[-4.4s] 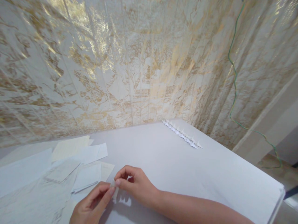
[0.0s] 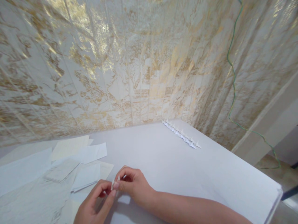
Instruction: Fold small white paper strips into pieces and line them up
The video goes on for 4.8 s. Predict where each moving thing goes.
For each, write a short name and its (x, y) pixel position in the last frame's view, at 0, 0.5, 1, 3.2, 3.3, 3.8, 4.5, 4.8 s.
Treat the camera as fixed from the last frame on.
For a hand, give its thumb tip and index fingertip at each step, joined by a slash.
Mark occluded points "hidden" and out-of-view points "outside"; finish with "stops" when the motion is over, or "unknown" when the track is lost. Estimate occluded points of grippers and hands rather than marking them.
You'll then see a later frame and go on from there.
small folded white paper piece: (115, 184) (122, 175) (113, 185) (113, 188) (113, 189) (114, 187) (114, 188) (116, 189)
right hand: (111, 187)/(118, 186) (118, 175)/(123, 178) (110, 185)/(116, 185) (113, 188)/(109, 193) (113, 189)/(110, 193) (110, 186)/(113, 191) (110, 185)/(116, 189) (114, 181)/(115, 179)

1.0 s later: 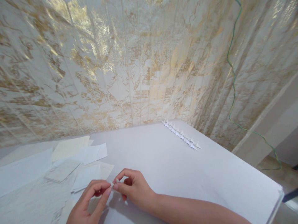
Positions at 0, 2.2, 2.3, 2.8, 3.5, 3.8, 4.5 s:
small folded white paper piece: (113, 185) (113, 189) (113, 189) (114, 188) (114, 189) (116, 189) (114, 192)
right hand: (110, 186)/(116, 185) (113, 188)/(109, 194) (113, 189)/(110, 193) (110, 187)/(113, 192) (110, 186)/(116, 190) (114, 182)/(116, 179) (109, 187)/(116, 189)

